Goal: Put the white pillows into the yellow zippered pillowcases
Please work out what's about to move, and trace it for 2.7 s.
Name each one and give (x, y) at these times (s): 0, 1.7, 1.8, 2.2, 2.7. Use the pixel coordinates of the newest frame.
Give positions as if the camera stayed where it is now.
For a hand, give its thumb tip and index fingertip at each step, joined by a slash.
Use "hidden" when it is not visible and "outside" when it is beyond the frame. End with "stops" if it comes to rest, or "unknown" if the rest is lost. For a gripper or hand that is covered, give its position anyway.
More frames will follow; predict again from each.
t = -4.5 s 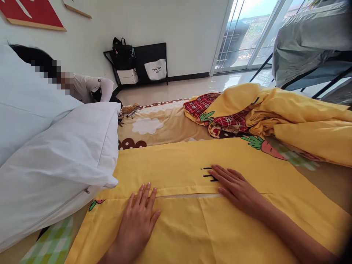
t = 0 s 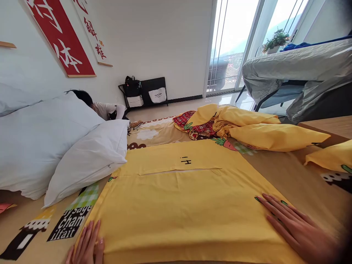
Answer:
white pillow: (91, 158) (91, 158) (91, 158) (87, 150) (82, 140)
left hand: (99, 241)/(96, 221) (108, 190)/(113, 189) (90, 170)/(105, 172) unknown
right hand: (268, 220)/(257, 198) (255, 209)/(247, 191) (256, 209)/(247, 191) (261, 212)/(249, 195) (259, 212)/(250, 193)

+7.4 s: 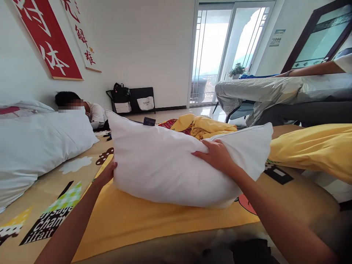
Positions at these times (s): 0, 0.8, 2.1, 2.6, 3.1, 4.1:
white pillow: (184, 163) (197, 173) (217, 178) (212, 183) (215, 182) (209, 169)
left hand: (119, 160)/(124, 152) (149, 179)/(151, 179) (166, 219)/(174, 186) (156, 200)/(161, 195) (150, 184)/(156, 186) (152, 179)/(160, 183)
right hand: (193, 151)/(201, 150) (160, 156)/(157, 121) (196, 129)/(191, 127) (179, 153)/(178, 155) (181, 162)/(178, 163) (164, 181)/(154, 152)

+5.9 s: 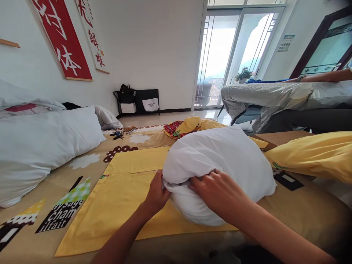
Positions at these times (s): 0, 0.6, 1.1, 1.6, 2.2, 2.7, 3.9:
white pillow: (219, 172) (219, 174) (218, 175) (217, 169) (211, 147) (205, 161) (200, 164)
yellow zippered pillowcase with carrot print: (128, 192) (128, 192) (128, 192) (128, 192) (159, 195) (149, 193) (132, 192)
left hand: (169, 184)/(168, 176) (179, 191)/(177, 180) (173, 177)/(173, 181) (165, 180)/(163, 188) (152, 179)/(154, 178) (149, 177)/(151, 176) (145, 167)/(150, 162)
right hand: (198, 183)/(197, 187) (204, 188)/(197, 196) (167, 235)/(152, 217) (179, 171)/(166, 158) (188, 124)/(187, 127) (160, 149)/(160, 148) (146, 174)/(144, 171)

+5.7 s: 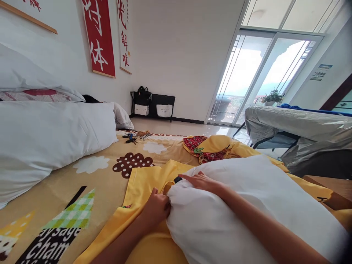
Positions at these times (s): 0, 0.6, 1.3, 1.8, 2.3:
white pillow: hidden (273, 230) (272, 232) (285, 238) (269, 221)
yellow zippered pillowcase with carrot print: (146, 231) (153, 247) (153, 243) (152, 256) (167, 257)
left hand: (168, 206)/(166, 210) (165, 192)/(166, 189) (182, 181)/(179, 176) (186, 174)/(181, 172) (176, 175)/(178, 170)

